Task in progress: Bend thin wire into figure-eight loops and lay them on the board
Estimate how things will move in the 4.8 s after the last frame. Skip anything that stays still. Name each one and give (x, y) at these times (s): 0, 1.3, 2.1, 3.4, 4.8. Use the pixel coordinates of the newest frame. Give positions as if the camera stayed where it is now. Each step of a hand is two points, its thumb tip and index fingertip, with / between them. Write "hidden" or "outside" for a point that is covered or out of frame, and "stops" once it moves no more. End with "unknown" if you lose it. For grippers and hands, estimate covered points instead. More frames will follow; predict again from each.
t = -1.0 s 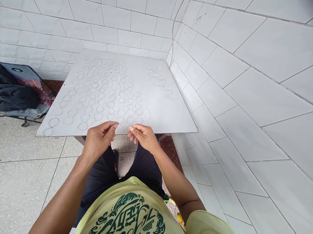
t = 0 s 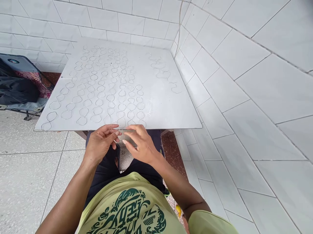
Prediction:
left hand: (121, 132)/(120, 126) (119, 134)/(118, 133) (113, 127)/(117, 130) (115, 125)/(118, 130) (117, 120)/(120, 123)
right hand: (125, 140)/(123, 134) (129, 128)/(132, 136) (132, 126)/(129, 136) (124, 144)/(119, 142) (128, 139)/(127, 132)

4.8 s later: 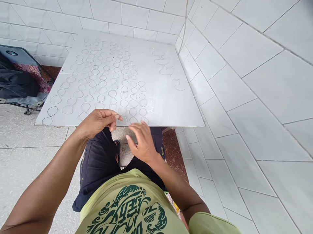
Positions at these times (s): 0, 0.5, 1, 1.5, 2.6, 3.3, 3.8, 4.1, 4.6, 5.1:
thin bent wire: (123, 127) (124, 130) (126, 149) (123, 146) (121, 145) (122, 144) (126, 142) (124, 144) (124, 141) (122, 146)
left hand: (119, 117)/(122, 120) (120, 114)/(122, 117) (121, 137)/(125, 128) (121, 145)/(126, 144) (116, 138)/(115, 150) (121, 135)/(122, 145) (119, 138)/(126, 133) (116, 128)/(126, 131) (116, 125)/(127, 128) (115, 119)/(123, 130)
right hand: (130, 136)/(129, 129) (136, 132)/(129, 137) (132, 131)/(127, 138) (127, 134)/(126, 143) (129, 139)/(130, 140) (131, 139)/(126, 144) (135, 138)/(130, 142) (135, 139)/(130, 144) (135, 139)/(130, 144) (133, 142)/(128, 147)

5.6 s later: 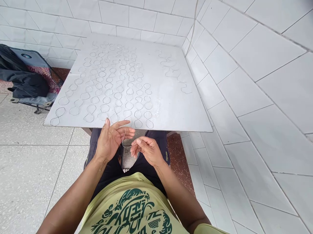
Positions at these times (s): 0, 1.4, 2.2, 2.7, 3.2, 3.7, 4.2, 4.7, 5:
thin bent wire: (126, 142) (170, 100) (173, 83) (172, 83) (173, 81) stops
thin bent wire: hidden hidden hidden hidden hidden (146, 89) (146, 88) (152, 87) (134, 111)
left hand: (108, 119)/(131, 124) (102, 140)/(102, 140) (101, 136)/(100, 137) (101, 136)/(100, 137) (100, 137)/(100, 137) (100, 137)/(100, 137) (99, 137)/(99, 138) (104, 142)/(104, 140) (126, 119)/(128, 119)
right hand: (138, 140)/(133, 145) (175, 98)/(173, 105) (174, 81)/(174, 83) (173, 75)/(172, 78) (173, 76)/(172, 79) (149, 91)/(151, 88) (149, 90)/(150, 90) (158, 88)/(156, 89) (140, 110)/(140, 111)

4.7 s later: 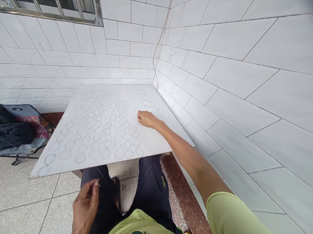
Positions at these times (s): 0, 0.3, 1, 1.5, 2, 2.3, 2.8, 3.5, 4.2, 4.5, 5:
thin bent wire: (136, 120) (124, 145) (119, 161) (117, 162) (114, 161) (116, 162) (115, 164) (117, 167) (118, 168) (118, 170) (113, 175)
left hand: (98, 182)/(98, 181) (117, 155)/(119, 154) (114, 162)/(116, 165) (111, 163)/(113, 167) (114, 168)/(114, 176) (115, 168)/(115, 176) (111, 164)/(113, 166) (112, 164)/(115, 171) (113, 167)/(116, 175) (112, 167)/(116, 165) (105, 163)/(109, 169)
right hand: (142, 120)/(140, 122) (129, 143)/(129, 144) (124, 151)/(125, 150) (123, 151)/(125, 153) (120, 155)/(116, 152) (118, 154)/(118, 158) (131, 159)/(125, 153) (121, 170)/(122, 167) (124, 170)/(125, 169) (124, 171)/(124, 172) (124, 173)/(123, 175)

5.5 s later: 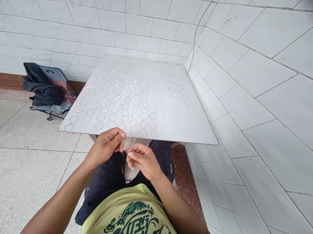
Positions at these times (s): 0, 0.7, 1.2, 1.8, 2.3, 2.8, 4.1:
thin bent wire: (131, 144) (132, 145) (127, 147) (121, 157) (123, 151) (122, 152) (156, 118)
left hand: (126, 134)/(126, 141) (120, 130)/(127, 136) (128, 142)/(125, 146) (117, 159)/(117, 154) (126, 143)/(124, 147) (126, 141)/(124, 144) (108, 134)/(114, 137)
right hand: (130, 152)/(129, 153) (131, 152)/(131, 153) (126, 157)/(127, 158) (122, 167)/(122, 167) (123, 162)/(122, 161) (133, 150)/(126, 160) (161, 112)/(162, 117)

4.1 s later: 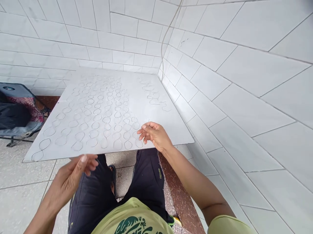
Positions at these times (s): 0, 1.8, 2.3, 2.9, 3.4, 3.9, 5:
thin bent wire: (138, 131) (137, 81) stops
thin bent wire: hidden (127, 96) (127, 94) (130, 93) (118, 130) (110, 151) (115, 152)
right hand: (142, 125)/(144, 129) (138, 81)/(138, 82) (128, 89)/(130, 88) (130, 88)/(131, 87) (116, 121)/(118, 125) (112, 152)/(115, 156) (121, 150)/(119, 154)

